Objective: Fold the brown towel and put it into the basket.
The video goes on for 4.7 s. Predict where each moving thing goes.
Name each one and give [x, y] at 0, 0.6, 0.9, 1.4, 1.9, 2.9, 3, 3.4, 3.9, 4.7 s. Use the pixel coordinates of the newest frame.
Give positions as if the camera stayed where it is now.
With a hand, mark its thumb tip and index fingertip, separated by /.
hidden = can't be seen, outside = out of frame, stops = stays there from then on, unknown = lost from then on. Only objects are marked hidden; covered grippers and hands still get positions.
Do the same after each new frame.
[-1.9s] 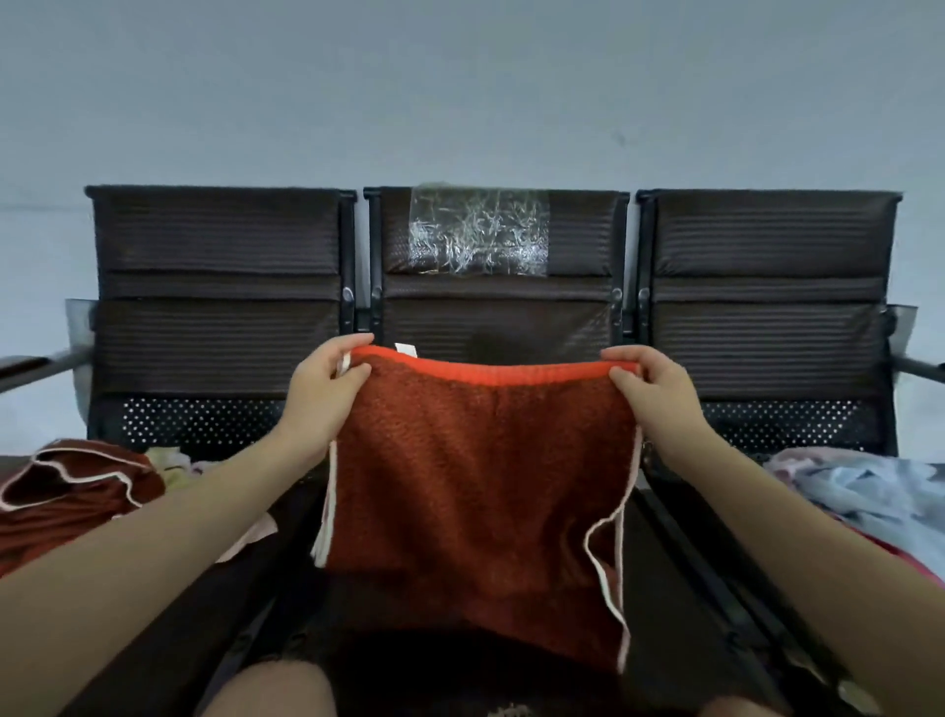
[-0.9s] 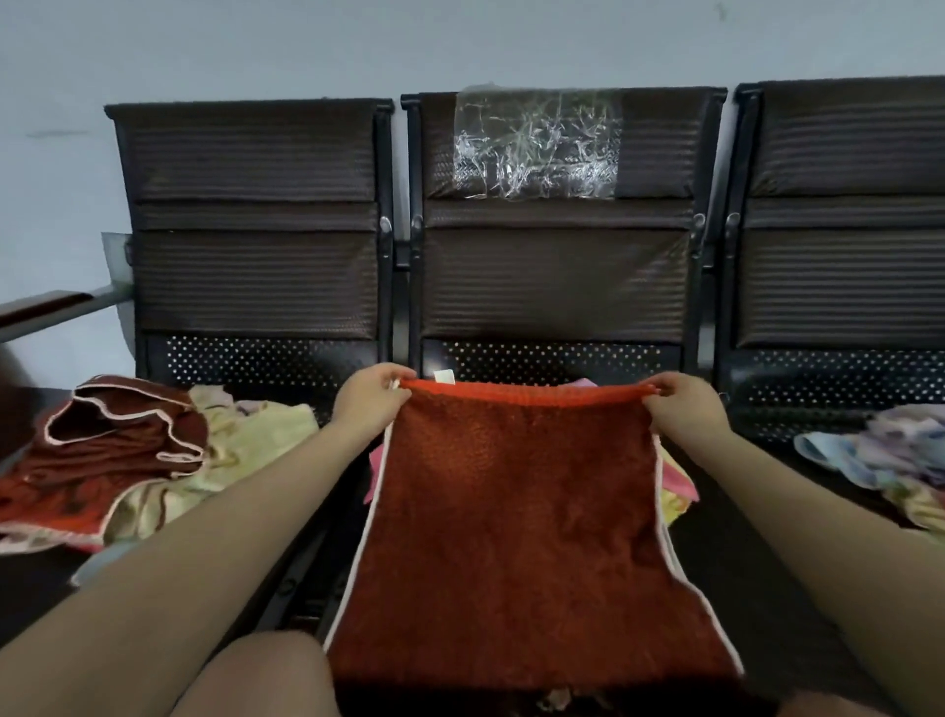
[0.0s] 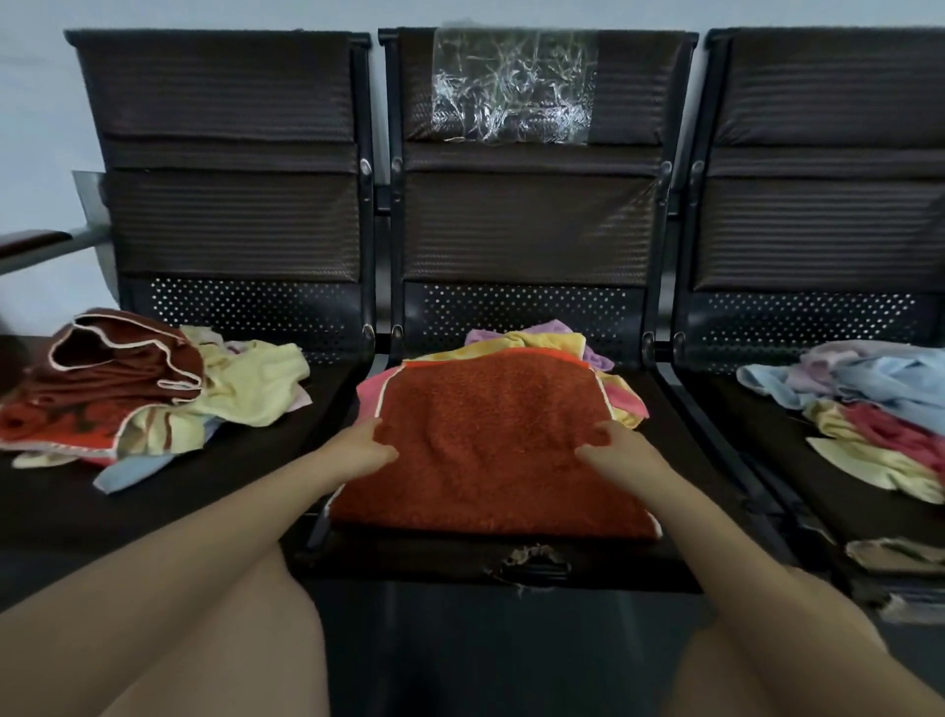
brown towel with orange border: [495, 444] [493, 447] [491, 447] [495, 451] [492, 443] [495, 420] [494, 426] [496, 469] [496, 445] [500, 440]
left hand: [396, 450]/[379, 414] [371, 486]/[374, 453] [364, 491]/[367, 454] [354, 504]/[367, 469] [460, 517]/[475, 494] [363, 448]/[383, 429] [364, 442]/[385, 422] [371, 438]/[387, 427] [386, 381]/[403, 360] [388, 421]/[387, 405]
right hand: [577, 447]/[591, 426] [601, 514]/[621, 472] [606, 512]/[610, 478] [632, 511]/[626, 490] [533, 533]/[521, 513] [622, 460]/[618, 457] [626, 454]/[622, 446] [637, 457]/[621, 450] [603, 376]/[586, 369] [583, 437]/[597, 419]

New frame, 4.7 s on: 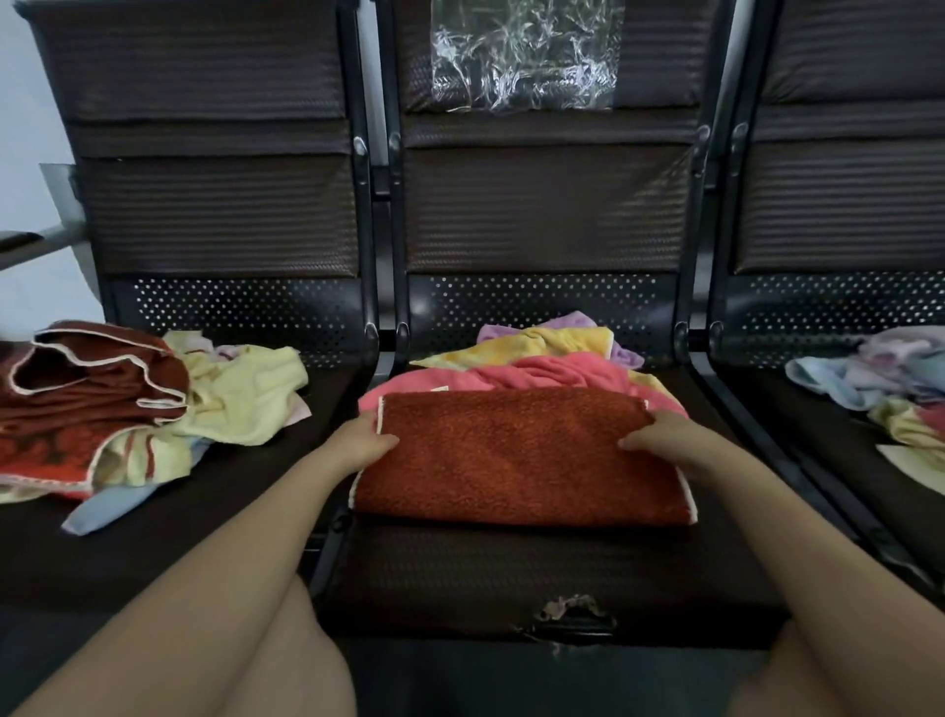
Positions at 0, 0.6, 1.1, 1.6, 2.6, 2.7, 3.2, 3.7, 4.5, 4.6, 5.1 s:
brown towel with orange border: [523, 457] [554, 508] [499, 538] [506, 528] [500, 527] [498, 522] [517, 512] [500, 516] [466, 515] [471, 516] [456, 502]
left hand: [395, 438]/[393, 418] [403, 496]/[413, 441] [462, 466]/[458, 436] [528, 467]/[514, 436] [518, 510]/[495, 461] [514, 516]/[494, 469] [522, 514]/[512, 470] [456, 438]/[468, 434] [421, 495]/[418, 446] [430, 503]/[417, 451] [432, 502]/[410, 453]
right hand: [618, 452]/[631, 429] [681, 440]/[670, 414] [514, 489]/[513, 433] [585, 473]/[584, 437] [560, 504]/[570, 453] [560, 502]/[571, 452] [566, 472]/[566, 423] [532, 430]/[542, 389] [479, 514]/[503, 444] [483, 498]/[508, 442] [461, 496]/[481, 432]

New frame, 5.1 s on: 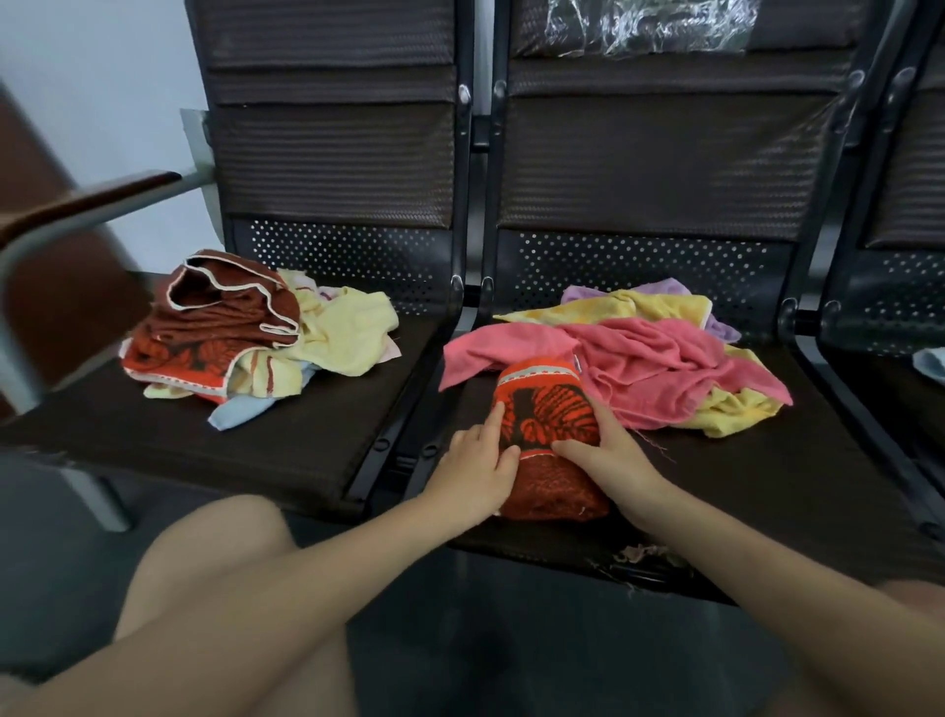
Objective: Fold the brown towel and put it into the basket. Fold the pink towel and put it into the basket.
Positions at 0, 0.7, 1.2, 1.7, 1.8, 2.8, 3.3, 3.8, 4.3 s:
brown towel with orange border: [548, 441] [245, 451] outside outside outside outside outside hidden hidden
left hand: [518, 441]/[498, 395] [248, 368]/[221, 319] outside outside outside outside [117, 492]/[113, 440] [515, 390]/[512, 357] [549, 392]/[551, 370]
right hand: [547, 439]/[569, 383] [341, 358]/[358, 279] outside/[16, 573] outside outside outside [239, 423]/[230, 398] [660, 371]/[651, 352] [640, 355]/[630, 344]

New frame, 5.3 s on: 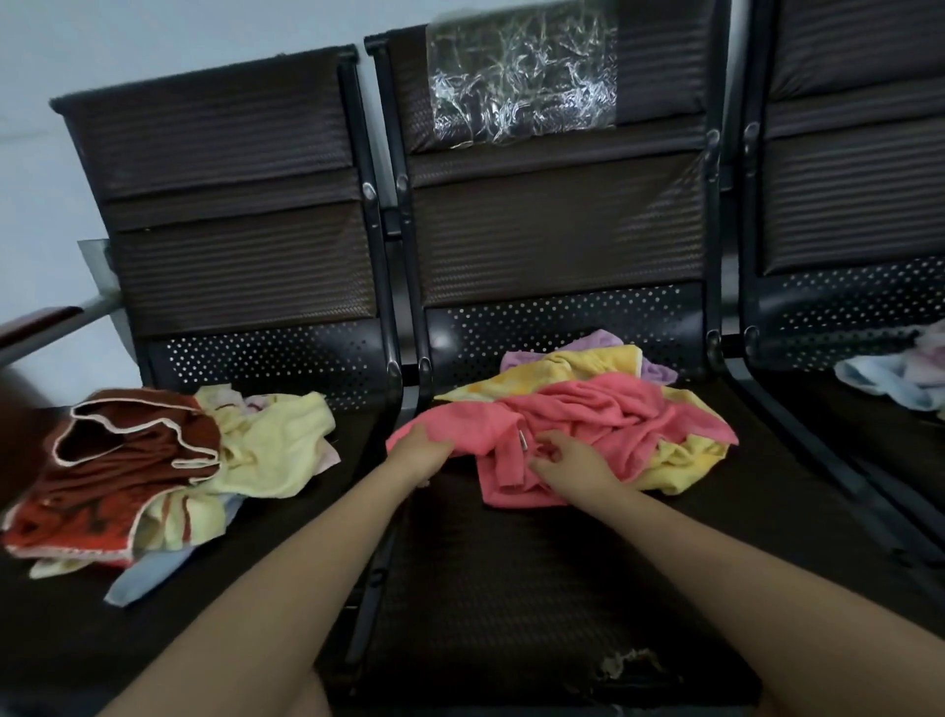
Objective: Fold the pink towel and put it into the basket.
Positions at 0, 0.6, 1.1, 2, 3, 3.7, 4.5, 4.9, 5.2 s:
pink towel: [561, 429] [555, 441] [543, 435] [591, 519] [605, 538] [595, 547] [597, 555] [595, 548] [594, 558]
left hand: [452, 439]/[432, 428] [455, 427]/[445, 430] [439, 419]/[443, 394] [475, 461]/[465, 445] [483, 436]/[487, 403] [509, 489]/[487, 445] [480, 544]/[492, 503] [481, 473]/[453, 455] [467, 485]/[451, 452]
right hand: [529, 459]/[532, 442] [543, 430]/[527, 406] [620, 385]/[599, 364] [686, 481]/[682, 459] [695, 370]/[679, 357] [622, 439]/[662, 392] [696, 540]/[687, 534] [662, 448]/[686, 429] [637, 455]/[659, 418]

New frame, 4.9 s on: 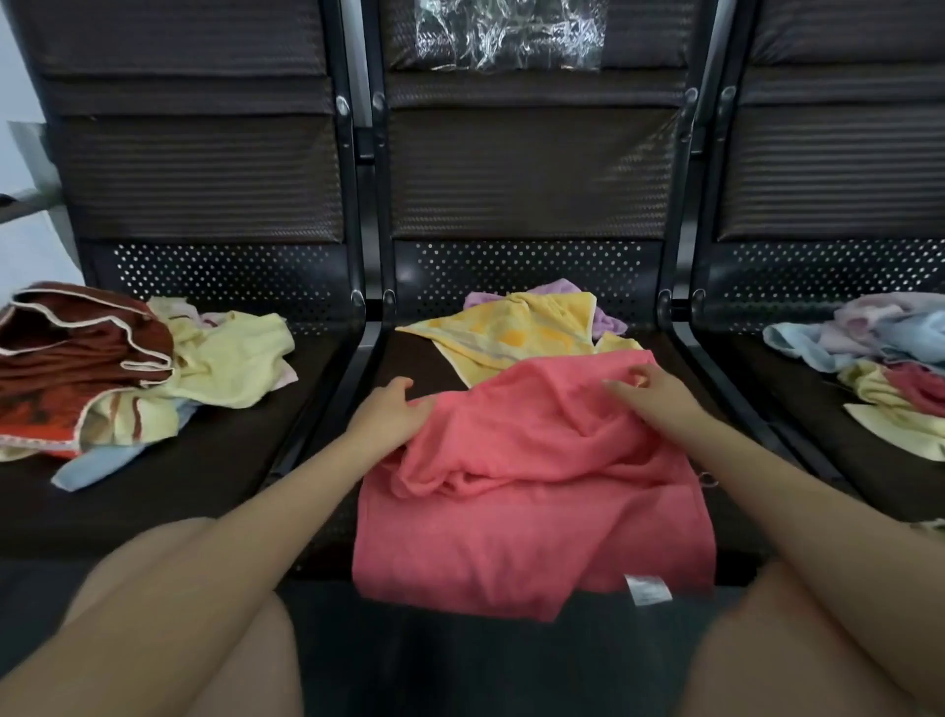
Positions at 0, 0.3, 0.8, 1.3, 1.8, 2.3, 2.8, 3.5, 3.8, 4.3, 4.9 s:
pink towel: [534, 480] [533, 485] [532, 470] [533, 492] [536, 495] [534, 487] [528, 488] [529, 471] [528, 459] [520, 465] [511, 443]
left hand: [434, 394]/[410, 379] [421, 407]/[408, 378] [374, 342]/[389, 312] [418, 396]/[414, 379] [430, 412]/[449, 395] [400, 382]/[415, 354] [411, 398]/[424, 379] [410, 354]/[390, 341] [431, 411]/[430, 381] [424, 550]/[431, 489] [386, 443]/[406, 435]
right hand: [601, 383]/[625, 370] [578, 390]/[603, 359] [627, 351]/[622, 338] [620, 400]/[646, 373] [603, 388]/[616, 388] [626, 378]/[623, 370] [645, 356]/[637, 330] [597, 329]/[617, 304] [576, 371]/[568, 349] [569, 538]/[548, 466] [560, 488]/[544, 453]

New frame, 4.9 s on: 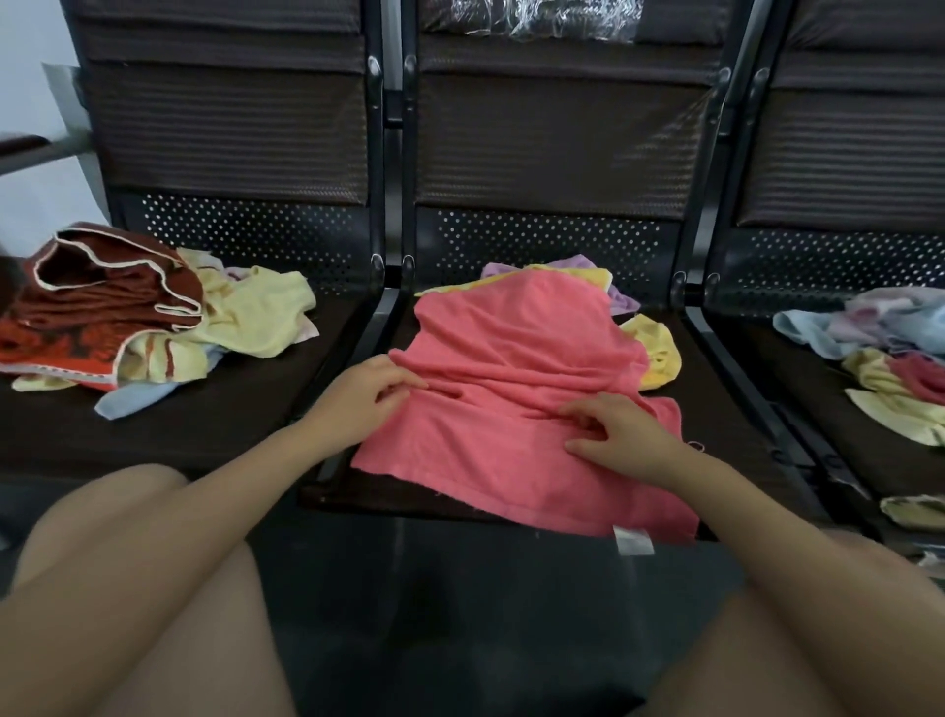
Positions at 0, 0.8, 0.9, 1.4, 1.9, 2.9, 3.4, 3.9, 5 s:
pink towel: [524, 402] [524, 379] [522, 375] [527, 368] [517, 359] [516, 364] [533, 418] [533, 390] [535, 389]
left hand: [406, 395]/[424, 389] [460, 460]/[469, 453] [461, 441]/[478, 432] [460, 384]/[476, 366] [417, 347]/[425, 333] [410, 373]/[413, 353] [398, 440]/[417, 407] [379, 367]/[401, 352] [431, 368]/[414, 336]
right hand: [567, 447]/[554, 415] [491, 487]/[487, 452] [513, 456]/[504, 439] [612, 374]/[594, 372] [632, 352]/[630, 340] [621, 390]/[620, 368] [670, 446]/[664, 435] [657, 328]/[646, 323] [625, 353]/[621, 344]

